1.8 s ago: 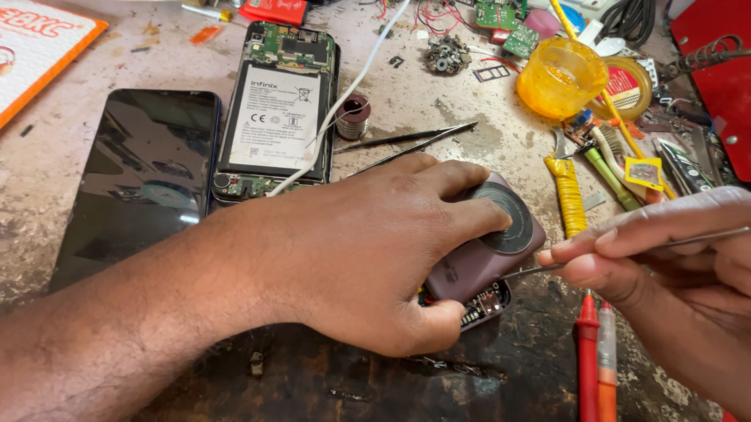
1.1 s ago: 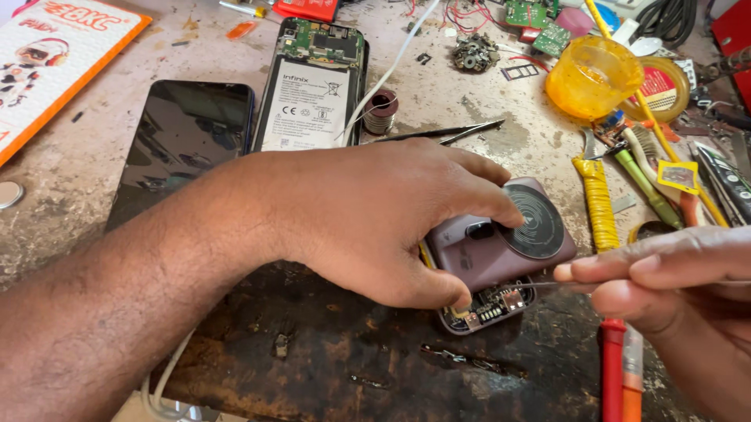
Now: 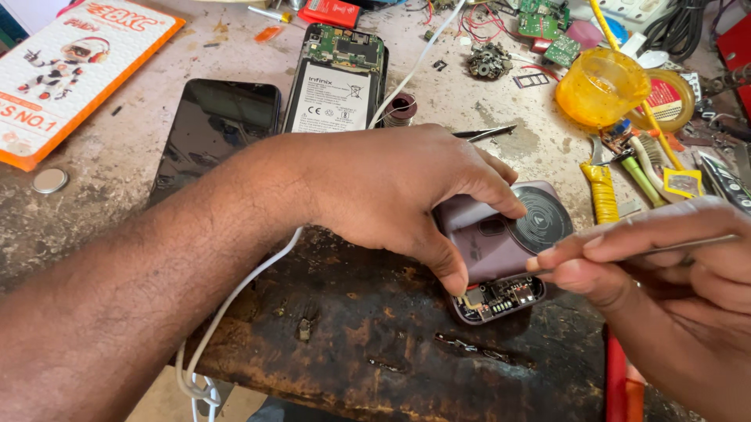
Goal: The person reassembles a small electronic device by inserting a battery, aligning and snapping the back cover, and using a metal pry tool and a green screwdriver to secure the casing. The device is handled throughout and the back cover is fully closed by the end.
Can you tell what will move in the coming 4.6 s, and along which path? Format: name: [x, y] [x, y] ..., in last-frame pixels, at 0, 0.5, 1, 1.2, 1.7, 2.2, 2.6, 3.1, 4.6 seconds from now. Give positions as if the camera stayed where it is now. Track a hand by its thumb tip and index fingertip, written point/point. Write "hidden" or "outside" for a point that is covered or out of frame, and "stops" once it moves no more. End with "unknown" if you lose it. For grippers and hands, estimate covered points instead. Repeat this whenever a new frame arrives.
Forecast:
mauve back cover with black ring: [505, 234] [511, 236] [530, 239] [530, 241] [529, 241] [534, 244] [535, 245] [535, 245] [526, 241]
flat metal pry tool: [628, 254] [626, 274] [617, 287] [605, 293] [606, 299] [602, 300] [553, 343] [541, 346] [640, 308]
left hand: [450, 291]/[514, 200] [465, 288]/[515, 207] [443, 253]/[501, 202] [447, 262]/[512, 200] [452, 267]/[506, 200] [450, 264]/[498, 213] [451, 260]/[502, 209] [452, 257]/[507, 209] [454, 263]/[508, 207]
right hand: [576, 256]/[602, 236] [606, 276]/[632, 249] [604, 288]/[636, 254] [590, 301]/[621, 258] [581, 307]/[617, 268] [595, 304]/[629, 279] [553, 343]/[503, 285] [547, 344]/[510, 280] [570, 271]/[551, 241]

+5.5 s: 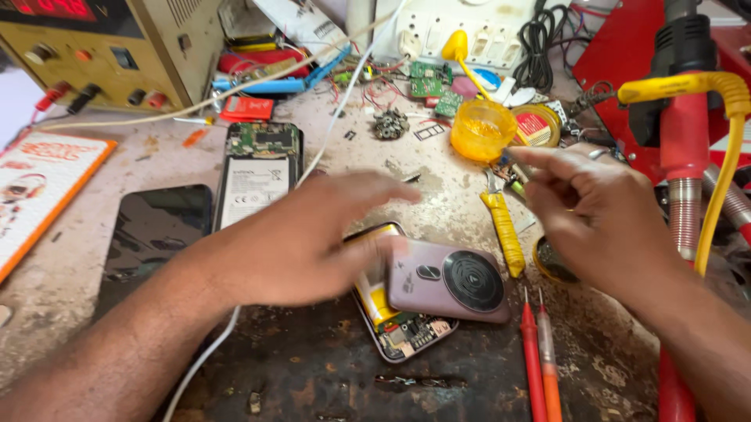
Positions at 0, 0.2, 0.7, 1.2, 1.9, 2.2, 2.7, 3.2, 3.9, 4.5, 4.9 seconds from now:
flat metal pry tool: [516, 168] [475, 177] [468, 209] stops
green screwdriver: [538, 207] [538, 207] [538, 207] [538, 207] [538, 207] [516, 179] [464, 152] [444, 134] [439, 131] [464, 133] [467, 131]
left hand: [402, 248]/[412, 190] [353, 158]/[361, 144] [363, 181]/[371, 167] [370, 208]/[379, 192] [375, 221]/[373, 203] [383, 219]/[375, 194] [378, 203]/[383, 191] [381, 201]/[389, 191] [388, 199]/[393, 181] [396, 199]/[404, 200] [390, 191]/[412, 183]
right hand: [539, 191]/[522, 162] [477, 197]/[482, 171] [462, 166]/[463, 154] [575, 171]/[574, 155] [530, 194]/[525, 168] [523, 196]/[516, 155] [460, 167]/[490, 107] [439, 164]/[476, 103] [438, 162]/[472, 95] [454, 167]/[486, 90] [459, 161]/[492, 82]

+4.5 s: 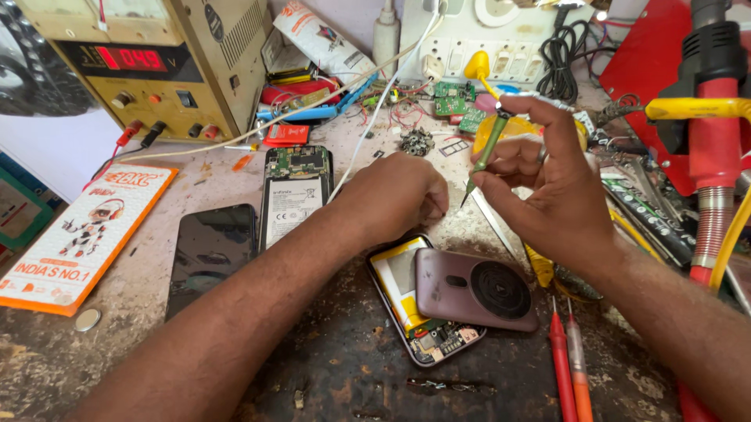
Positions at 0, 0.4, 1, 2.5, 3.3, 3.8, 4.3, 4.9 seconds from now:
green screwdriver: [487, 152] [490, 150] [498, 144] [565, 112] [464, 248] [462, 262] [458, 275] [454, 292]
left hand: [425, 214]/[433, 215] [419, 207]/[441, 199] [435, 190]/[440, 184] [483, 206]/[510, 133] [451, 317]/[463, 241] [433, 317]/[462, 236] [437, 326]/[458, 245] [412, 321]/[459, 252]
right hand: [481, 182]/[509, 108] [485, 176]/[515, 100] [489, 168]/[532, 94] [529, 150]/[559, 119] [470, 288]/[492, 195] [469, 291]/[495, 204] [465, 308]/[488, 219] [463, 321]/[476, 247]

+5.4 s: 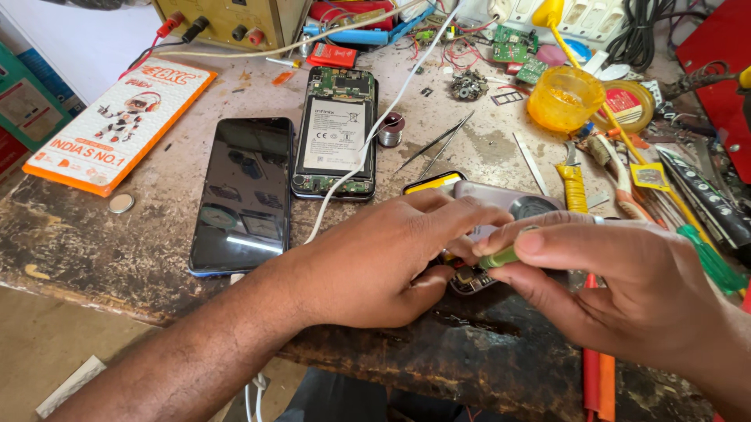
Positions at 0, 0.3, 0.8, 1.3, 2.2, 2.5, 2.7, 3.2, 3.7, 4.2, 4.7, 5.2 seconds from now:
green screwdriver: [500, 257] [505, 257] [505, 258] [506, 258] [520, 222] [518, 222] [519, 213] [519, 229] [520, 213] [517, 232] [515, 230] [521, 230]
left hand: [445, 281]/[503, 215] [443, 281]/[502, 215] [441, 282]/[501, 217] [437, 284]/[501, 225] [448, 220]/[462, 174] [445, 214]/[451, 144] [442, 243]/[452, 156] [439, 250]/[460, 149] [444, 251]/[471, 156] [441, 253]/[470, 159] [443, 252]/[472, 158] [441, 255]/[464, 166]
right hand: [508, 288]/[525, 232] [514, 286]/[525, 235] [515, 288]/[524, 239] [521, 287]/[532, 243] [536, 224]/[579, 180] [541, 232]/[571, 187] [534, 228]/[569, 180] [527, 239]/[568, 178] [526, 229]/[570, 163] [524, 253]/[564, 190] [522, 251]/[569, 186] [521, 265]/[572, 203]

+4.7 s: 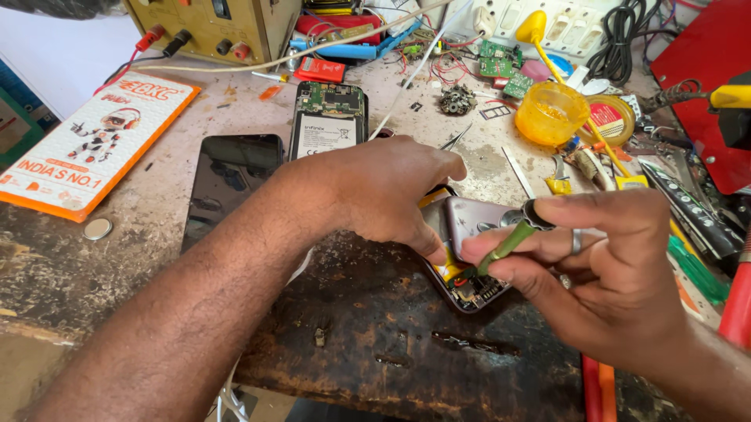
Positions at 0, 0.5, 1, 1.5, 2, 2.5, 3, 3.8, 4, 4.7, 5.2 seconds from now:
mauve back cover with black ring: [498, 230] [498, 230] [498, 230] [503, 239] [502, 243] [527, 240] [523, 235] [450, 283] [453, 268] [442, 246] [455, 250]
open device body with yellow battery: [459, 250] [458, 250] [460, 250] [460, 253] [434, 255] stops
green screwdriver: [506, 245] [512, 245] [608, 157] [538, 231] [549, 224] hidden hidden [518, 343] [600, 277] [484, 146] [495, 148]
left hand: [434, 267]/[460, 172] [432, 270]/[452, 180] [436, 267]/[455, 169] [431, 299]/[481, 154] [470, 301]/[508, 174] [515, 197]/[507, 178] [496, 167]/[498, 161] [445, 300]/[499, 228] [438, 273]/[495, 228] [435, 214]/[481, 202] [461, 226]/[472, 191]
right hand: [512, 265]/[558, 202] [512, 279]/[560, 218] [583, 197]/[602, 133] [524, 292]/[510, 222] [547, 275]/[515, 213] [550, 226]/[529, 199] [543, 230]/[515, 208] [496, 326]/[477, 285] [504, 286]/[498, 218] [472, 157]/[479, 145] [486, 157]/[486, 142]

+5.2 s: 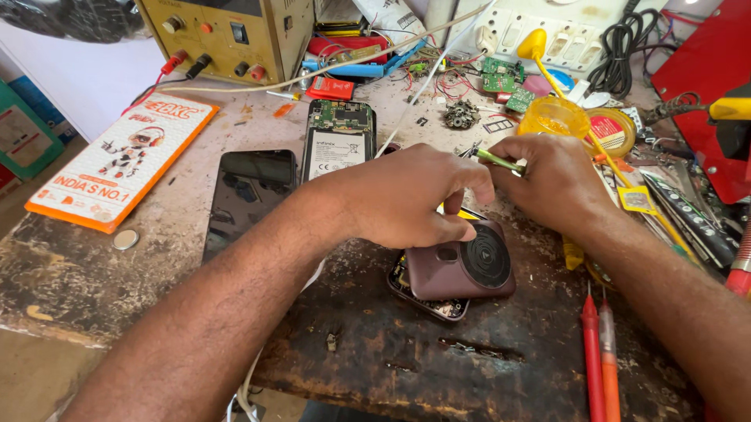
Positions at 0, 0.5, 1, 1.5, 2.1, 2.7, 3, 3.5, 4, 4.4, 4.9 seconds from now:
green screwdriver: [500, 161] [514, 152] [540, 127] [568, 114] [667, 76] [678, 86] [667, 88] [648, 117] [581, 132] [528, 217] [501, 243]
left hand: [466, 237]/[477, 203] [468, 236]/[470, 194] [486, 224]/[473, 184] [511, 145]/[518, 136] [514, 162]/[522, 152] [510, 157]/[520, 144] [510, 164]/[518, 150] [524, 202]/[516, 191] [502, 231]/[500, 219] [468, 287]/[481, 279] [440, 294]/[459, 292]
right hand: [491, 169]/[490, 154] [492, 171]/[500, 158] [514, 144]/[519, 148] [535, 140]/[529, 141] [659, 95]/[677, 54] [636, 95]/[655, 83] [624, 112]/[634, 88] [614, 153]/[614, 126] [570, 162]/[650, 69] [532, 239]/[585, 157] [499, 272]/[544, 205]

